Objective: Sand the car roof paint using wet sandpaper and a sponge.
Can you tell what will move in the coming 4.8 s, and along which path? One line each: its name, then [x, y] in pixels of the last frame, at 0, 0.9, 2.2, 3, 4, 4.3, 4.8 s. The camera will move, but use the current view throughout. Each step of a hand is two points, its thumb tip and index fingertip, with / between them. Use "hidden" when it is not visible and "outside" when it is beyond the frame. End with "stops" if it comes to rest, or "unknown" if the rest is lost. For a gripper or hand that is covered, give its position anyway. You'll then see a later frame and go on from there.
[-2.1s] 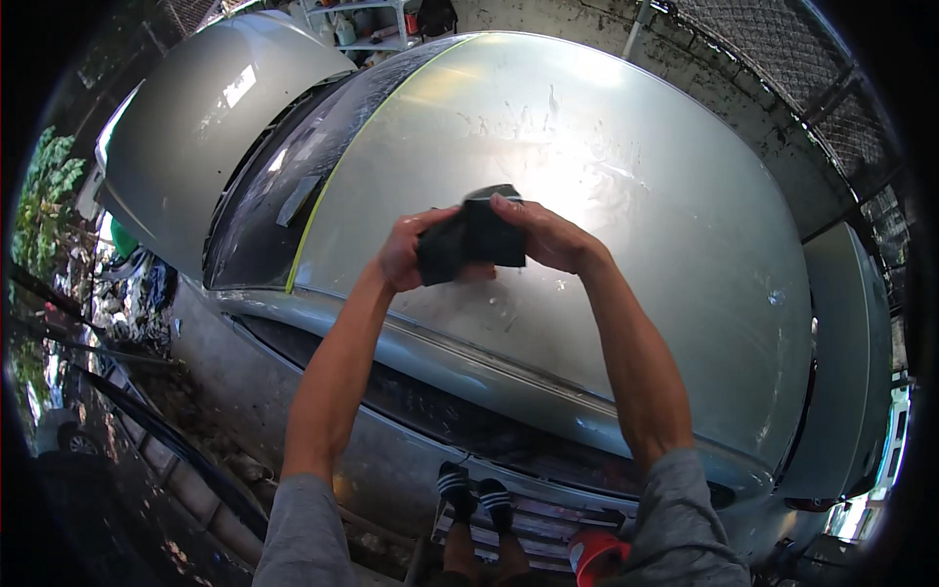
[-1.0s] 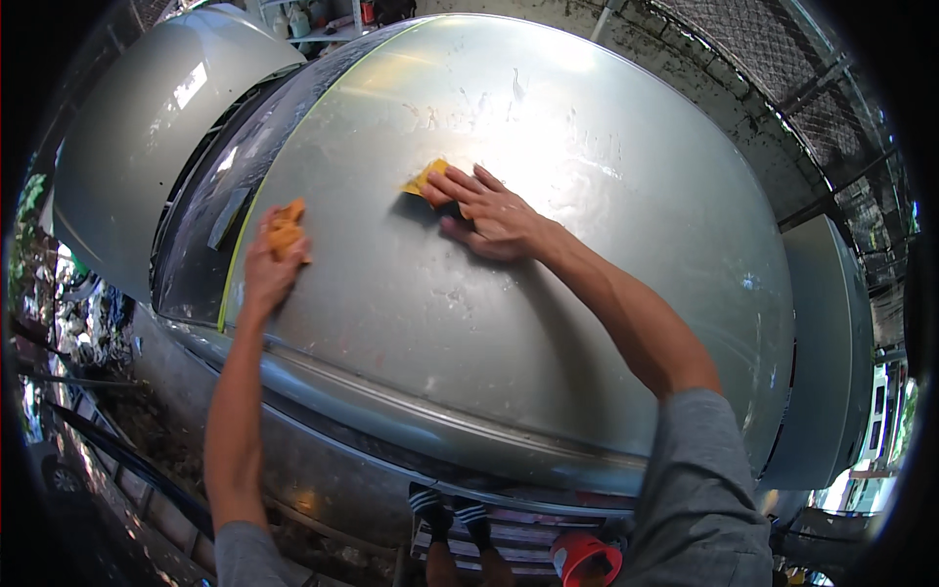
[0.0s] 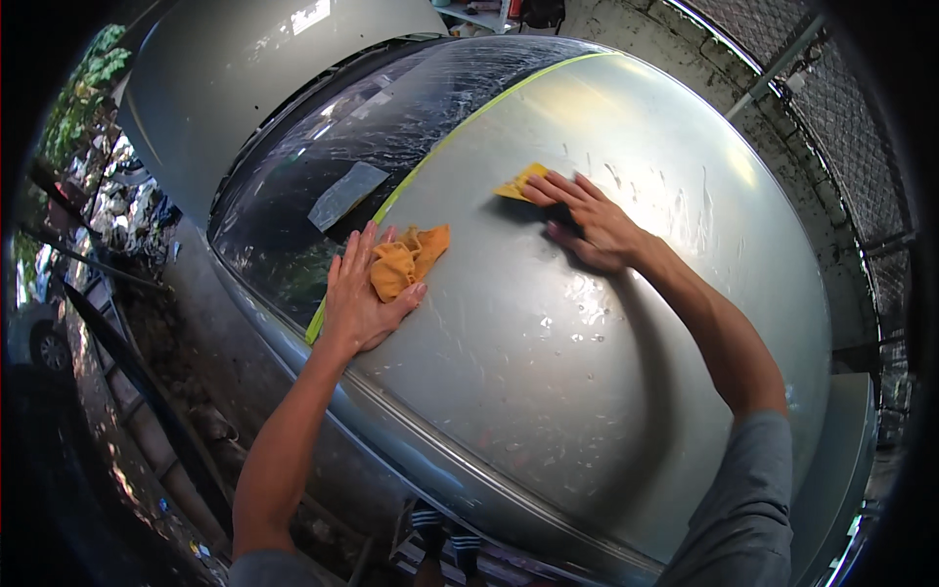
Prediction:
yellow-backed black sandpaper: [525, 186] [467, 162] [396, 261] [412, 305] [369, 317] [366, 327] [360, 277]
crumpled orange sponge cloth: [406, 260] [435, 263] [340, 293] [480, 291] [332, 281] stops
left hand: [431, 291]/[399, 228] [443, 290]/[412, 226] [351, 315]/[320, 280] [460, 301]/[444, 279] [361, 319]/[324, 273] [362, 315]/[324, 272] [351, 311]/[320, 273]
right hand: [550, 218]/[530, 183] [482, 179]/[483, 148] [403, 287]/[407, 238] [447, 338]/[421, 294] [389, 342]/[368, 302] [391, 353]/[365, 315] [377, 326]/[368, 283]

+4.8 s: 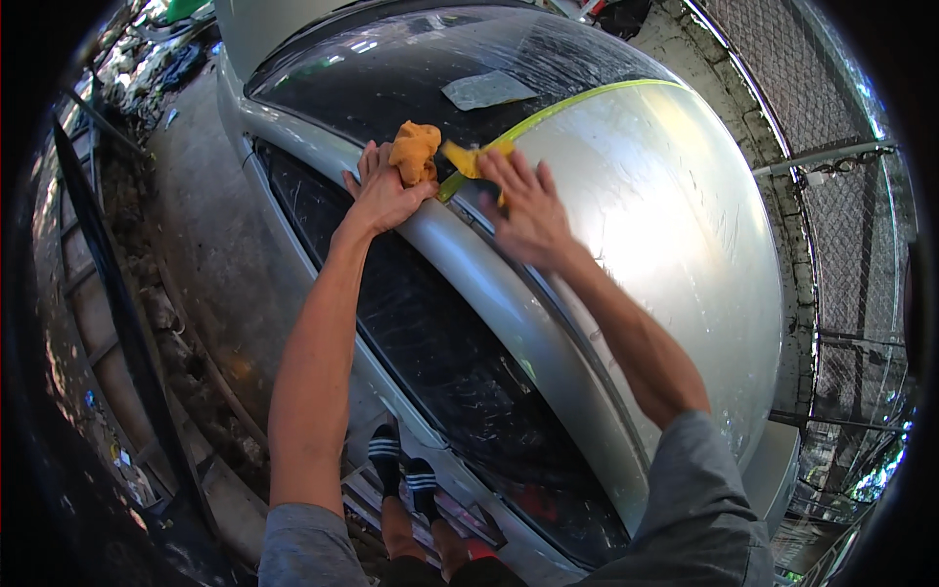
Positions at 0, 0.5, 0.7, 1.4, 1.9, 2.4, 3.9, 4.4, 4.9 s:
yellow-backed black sandpaper: [477, 158] [480, 161] [463, 192] [479, 209] [504, 142] [559, 117] [620, 134] [540, 175] [572, 115]
crumpled orange sponge cloth: [415, 151] [414, 156] [416, 150] [410, 149] [403, 158] [400, 171] [355, 173] [359, 165] [402, 164]
left hand: [430, 193]/[397, 147] [433, 182]/[394, 151] [434, 175]/[395, 147] [425, 173]/[391, 148] [421, 182]/[390, 153] [417, 194]/[385, 153] [364, 194]/[359, 176] [372, 191]/[357, 160] [407, 189]/[381, 151]
right hand: [480, 210]/[476, 169] [497, 201]/[500, 159] [495, 234]/[476, 188] [493, 249]/[472, 205] [495, 179]/[514, 142] [540, 138]/[563, 116] [624, 164]/[618, 137] [557, 193]/[555, 153] [527, 159]/[543, 125]

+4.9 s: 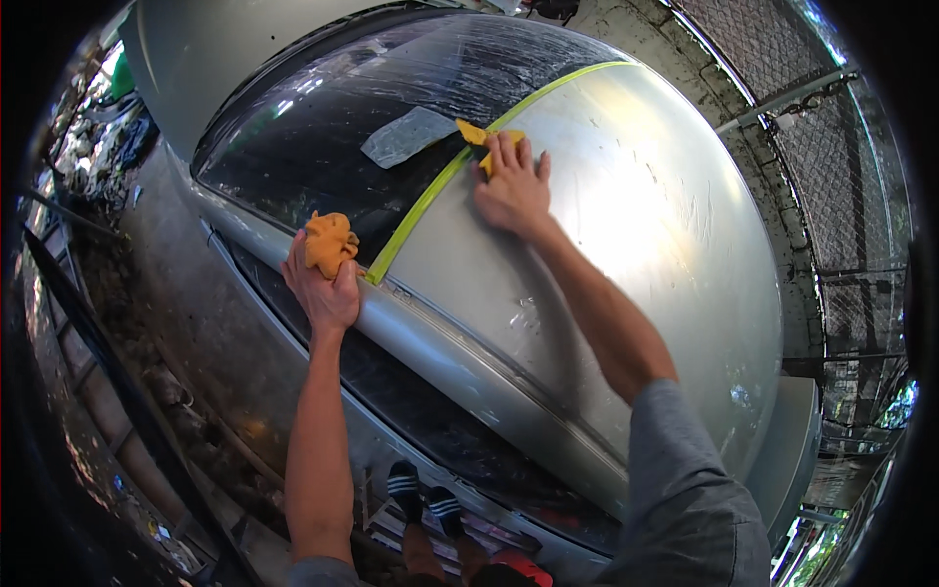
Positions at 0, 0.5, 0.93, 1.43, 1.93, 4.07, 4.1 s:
yellow-backed black sandpaper: [490, 144] [400, 275] [465, 319] [525, 364] [643, 267] [569, 306] [566, 337]
crumpled orange sponge cloth: [330, 242] [335, 234] [318, 236] [305, 233] [419, 245] [483, 314] [465, 316]
left hand: [341, 267]/[307, 233] [353, 256]/[324, 234] [335, 256]/[306, 232] [321, 251]/[302, 230] [422, 250]/[422, 223] [489, 315]/[469, 297] [475, 318]/[454, 300]
right hand: [451, 205]/[462, 161] [431, 309]/[396, 268] [496, 359]/[466, 311] [539, 399]/[522, 354] [630, 291]/[641, 259] [578, 356]/[572, 315] [583, 382]/[576, 343]

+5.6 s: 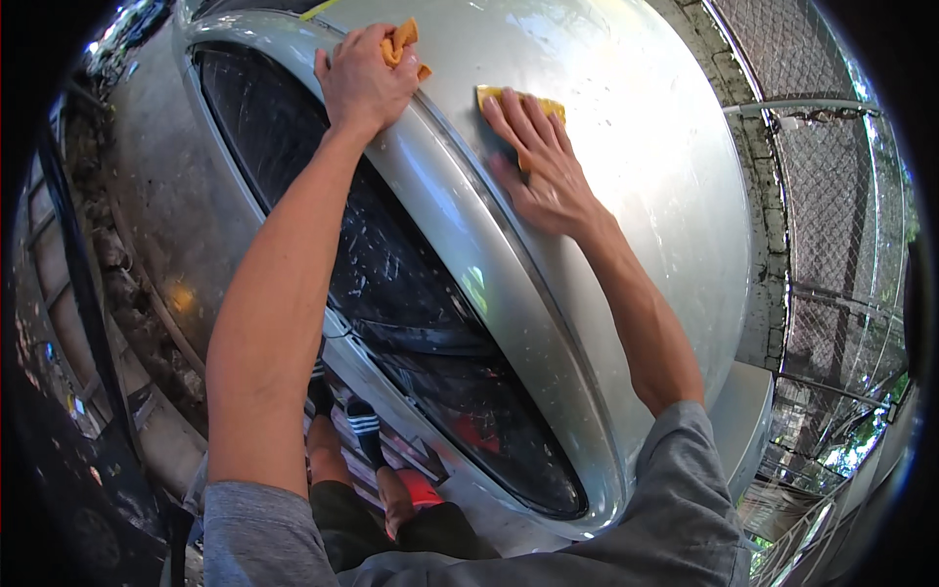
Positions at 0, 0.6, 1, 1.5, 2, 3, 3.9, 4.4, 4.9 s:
yellow-backed black sandpaper: [516, 114] [583, 288] [557, 249] [537, 197] [491, 86] [424, 67] [422, 15] outside [441, 81]
crumpled orange sponge cloth: [402, 48] [386, 41] [387, 51] [407, 59] [438, 54] [296, 32] [293, 46] [305, 49] [267, 29]
left hand: [407, 54]/[390, 35] [397, 53]/[380, 32] [399, 58]/[383, 39] [412, 59]/[394, 44] [436, 52]/[445, 48] [314, 23]/[274, 36] [319, 43]/[271, 45] [321, 47]/[279, 47] [309, 20]/[285, 21]
right hand: [502, 176]/[500, 118] [551, 313]/[543, 262] [537, 301]/[526, 251] [513, 239]/[493, 184] [475, 152]/[454, 105] [406, 101]/[384, 65] [376, 33]/[390, 9] [413, 27]/[422, 2] [427, 103]/[430, 64]

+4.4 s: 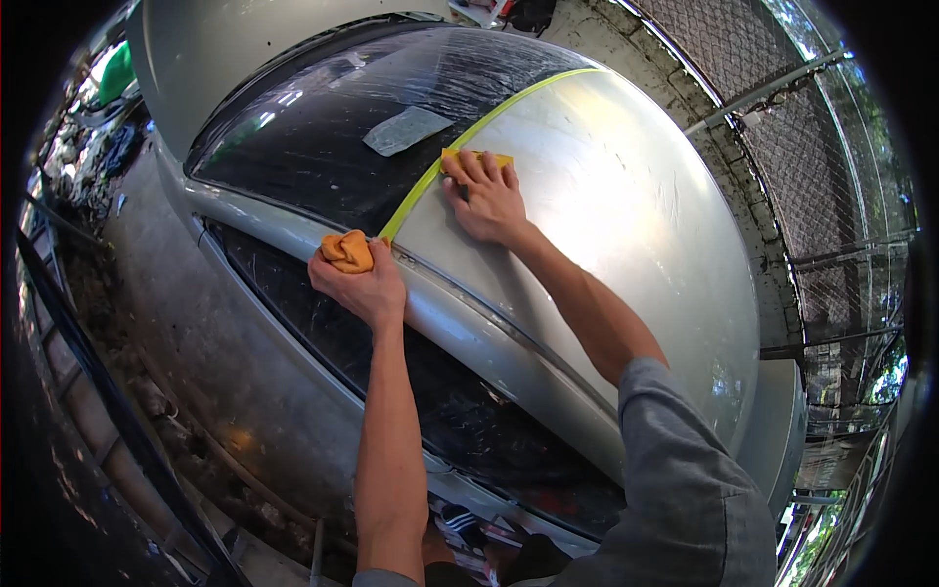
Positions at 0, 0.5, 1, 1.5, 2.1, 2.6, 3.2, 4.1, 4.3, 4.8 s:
yellow-backed black sandpaper: [475, 166] [496, 276] [566, 223] [522, 304] [566, 356] [609, 378] [663, 291] [684, 368] [653, 276] [569, 179]
crumpled orange sponge cloth: [348, 251] [303, 239] [609, 274] [408, 309] [414, 310] [415, 300] [405, 286] [458, 310] [467, 322] [478, 327]
left hand: [364, 247]/[318, 251] [345, 224]/[318, 226] [607, 281]/[600, 263] [440, 294]/[386, 301] [442, 301]/[383, 311] [442, 293]/[381, 304] [437, 281]/[376, 288] [476, 318]/[437, 296] [488, 328]/[450, 301] [493, 341]/[468, 304]
right hand: [445, 210]/[441, 174] [491, 301]/[480, 259] [543, 303]/[546, 269] [528, 358]/[510, 326] [554, 385]/[533, 357] [598, 401]/[588, 370] [640, 325]/[642, 294] [671, 379]/[670, 351] [653, 307]/[643, 280] [583, 215]/[565, 191]

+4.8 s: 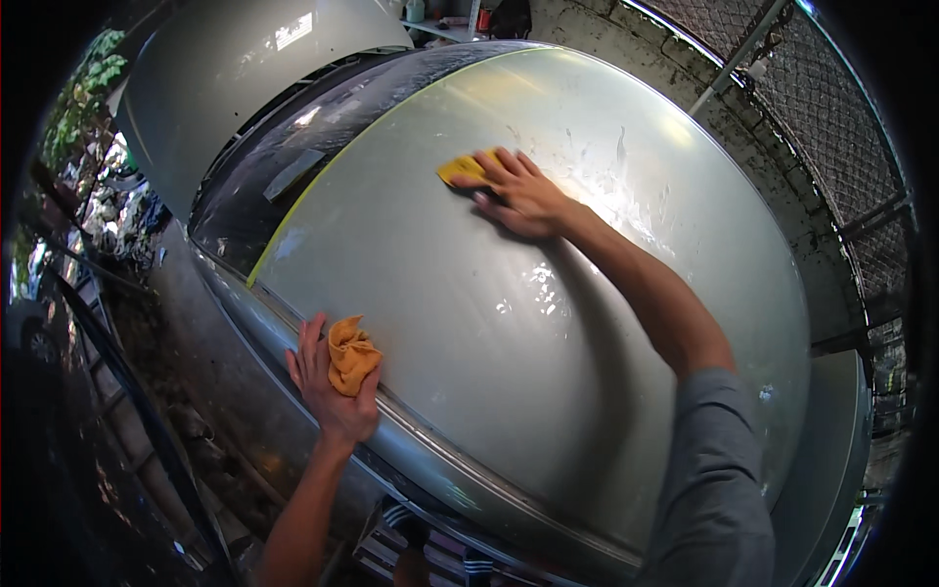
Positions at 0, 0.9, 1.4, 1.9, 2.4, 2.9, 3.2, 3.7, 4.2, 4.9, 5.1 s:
yellow-backed black sandpaper: [464, 173] [393, 119] [399, 111] [367, 132] [332, 171] [281, 273] [277, 280] [284, 275] [358, 337] [455, 408] [395, 354]
crumpled orange sponge cloth: [351, 355] [316, 335] [322, 335] [323, 329] [312, 314] [269, 327] [265, 325] [256, 304] [308, 348] [306, 344] [303, 341]
left hand: [372, 370]/[337, 331] [329, 344]/[309, 312] [332, 344]/[312, 311] [334, 341]/[312, 304] [323, 327]/[286, 297] [284, 314]/[249, 319] [282, 312]/[247, 316] [271, 298]/[238, 305] [325, 336]/[277, 343] stops
right hand: [488, 211]/[468, 189] [379, 150]/[386, 124] [375, 147]/[388, 121] [346, 175]/[359, 141] [312, 230]/[313, 191] [292, 291]/[273, 262] [291, 303]/[266, 280] [315, 318]/[291, 287] [389, 387]/[365, 343] [470, 448]/[442, 403] [426, 404]/[403, 360]

